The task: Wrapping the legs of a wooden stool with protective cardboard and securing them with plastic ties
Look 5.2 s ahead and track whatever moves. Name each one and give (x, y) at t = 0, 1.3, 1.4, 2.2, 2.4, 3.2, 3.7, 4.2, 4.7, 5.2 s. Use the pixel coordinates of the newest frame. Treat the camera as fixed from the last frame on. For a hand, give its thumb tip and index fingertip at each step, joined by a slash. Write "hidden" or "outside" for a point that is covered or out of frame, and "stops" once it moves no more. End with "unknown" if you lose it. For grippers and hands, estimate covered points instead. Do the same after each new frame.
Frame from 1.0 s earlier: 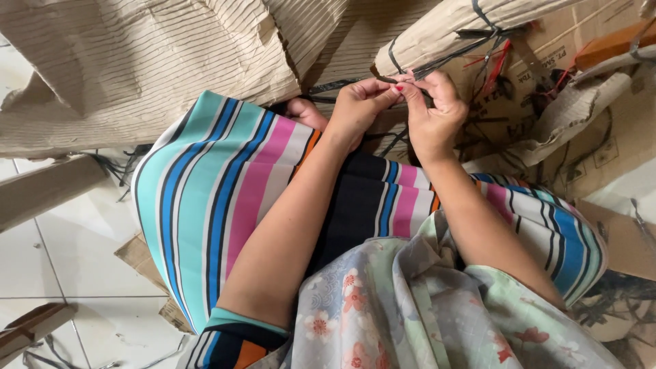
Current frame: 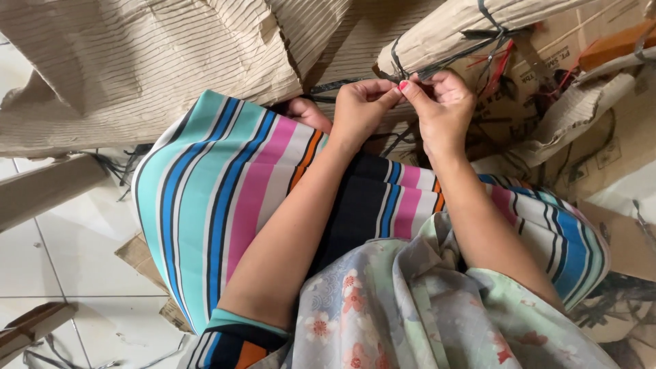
left hand: (401, 89)/(401, 85) (403, 87)/(401, 80) (403, 87)/(402, 81) (401, 84)/(401, 87) (400, 89)/(398, 95) (398, 95)/(397, 93) (390, 80)/(398, 75) (395, 81)/(404, 81) stops
right hand: (406, 81)/(415, 78) (406, 80)/(415, 72) (405, 80)/(412, 70) (417, 82)/(420, 85) (415, 82)/(418, 89) (415, 84)/(416, 91) (410, 83)/(407, 92) (412, 83)/(408, 90) (411, 83)/(410, 81) (413, 84)/(403, 80)

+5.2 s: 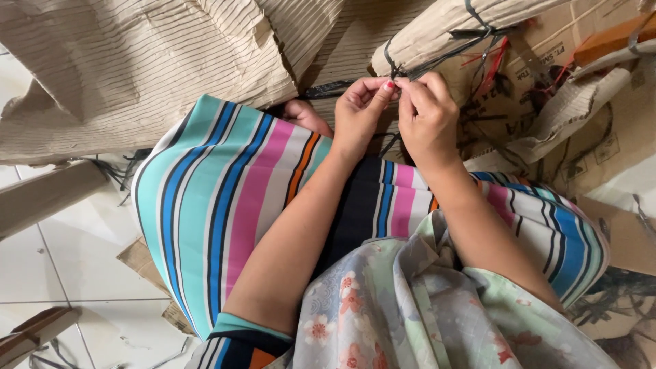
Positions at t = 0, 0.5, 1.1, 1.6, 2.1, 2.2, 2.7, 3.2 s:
left hand: (391, 83)/(391, 78) (388, 87)/(385, 78) (393, 89)/(393, 83) (394, 94)/(393, 88) (390, 76)/(387, 75) (390, 73)/(389, 71) (383, 100)/(376, 76) (374, 141)/(380, 135)
right hand: (407, 83)/(396, 80) (410, 85)/(394, 77) (411, 87)/(403, 84) (409, 86)/(415, 83) (424, 78)/(436, 84) (431, 76)/(442, 83) (425, 95)/(436, 78) (446, 163)/(444, 149)

